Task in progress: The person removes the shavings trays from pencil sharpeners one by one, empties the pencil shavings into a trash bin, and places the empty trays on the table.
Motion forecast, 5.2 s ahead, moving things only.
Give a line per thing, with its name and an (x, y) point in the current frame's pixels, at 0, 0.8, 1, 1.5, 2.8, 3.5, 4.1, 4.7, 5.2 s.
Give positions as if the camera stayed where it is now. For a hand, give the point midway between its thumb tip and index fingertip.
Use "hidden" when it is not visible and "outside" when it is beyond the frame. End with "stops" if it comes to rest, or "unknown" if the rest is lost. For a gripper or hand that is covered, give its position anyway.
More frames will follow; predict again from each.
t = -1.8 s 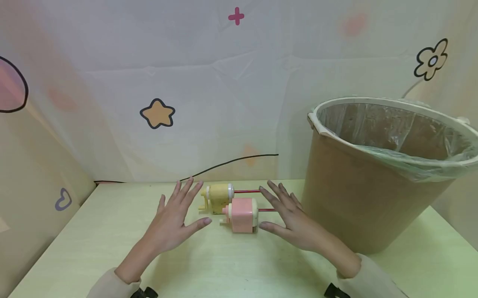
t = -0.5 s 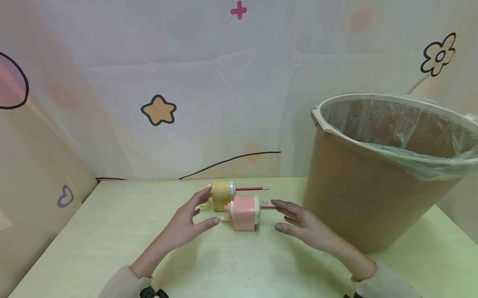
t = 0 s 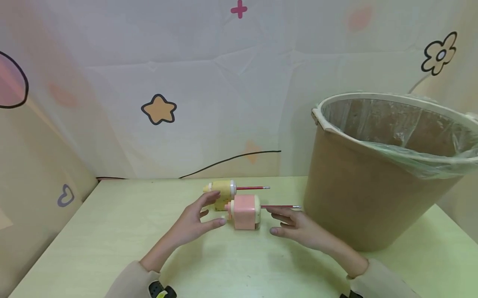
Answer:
left hand: (226, 201) (237, 200) (239, 199) (245, 200) (242, 207) stops
right hand: (269, 214) (263, 215) (262, 215) (259, 213) (257, 213) (255, 213) (252, 212) (254, 213) (256, 213)

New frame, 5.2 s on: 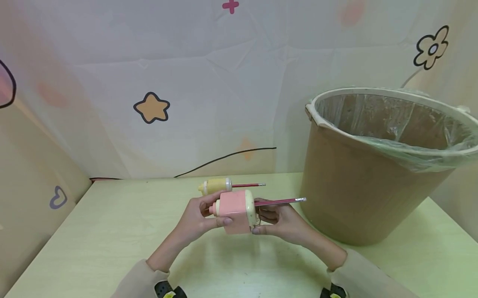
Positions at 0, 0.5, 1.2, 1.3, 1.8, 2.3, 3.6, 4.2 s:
clear pinkish shavings tray: (254, 222) (255, 221) (256, 221) (257, 221) (258, 220) (260, 221) (267, 227) (269, 230)
right hand: (251, 211) (253, 211) (256, 211) (256, 212) (263, 212) (267, 213) (275, 221) (275, 224)

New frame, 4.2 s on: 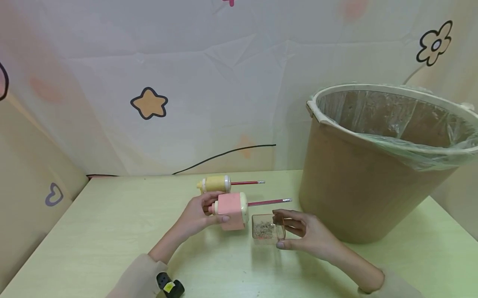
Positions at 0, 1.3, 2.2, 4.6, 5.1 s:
clear pinkish shavings tray: (268, 228) (268, 231) (281, 220) hidden hidden
right hand: (275, 222) (275, 224) (288, 211) unknown

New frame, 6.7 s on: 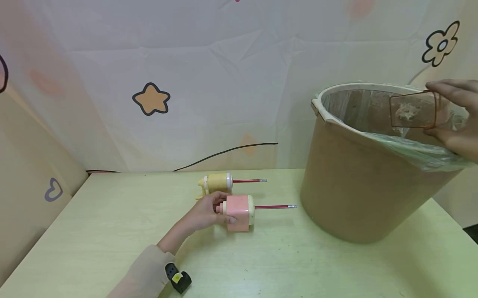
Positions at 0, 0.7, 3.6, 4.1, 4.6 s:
clear pinkish shavings tray: (417, 110) (414, 107) hidden hidden (393, 128)

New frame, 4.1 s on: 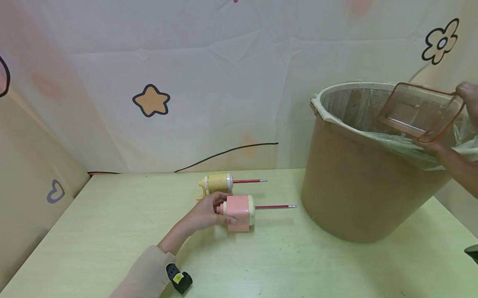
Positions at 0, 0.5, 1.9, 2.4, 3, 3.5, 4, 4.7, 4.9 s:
clear pinkish shavings tray: hidden (392, 127) (332, 176) (315, 191) (304, 204) (297, 213) (288, 222) (275, 228) (271, 231)

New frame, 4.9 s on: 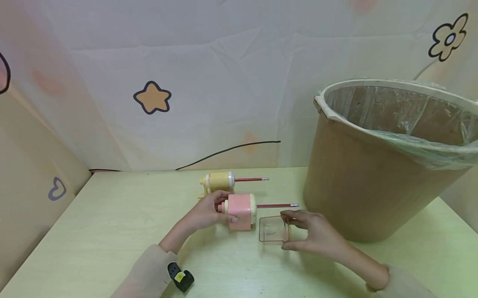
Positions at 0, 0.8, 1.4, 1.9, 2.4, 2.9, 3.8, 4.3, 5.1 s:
left hand: (238, 203) (238, 203) (238, 203) (238, 203) (239, 203) (238, 203) (224, 194) (219, 190) (212, 181)
right hand: (281, 225) (276, 226) (276, 228) (277, 231) (277, 232) (278, 230) (281, 214) (270, 195) (253, 186)

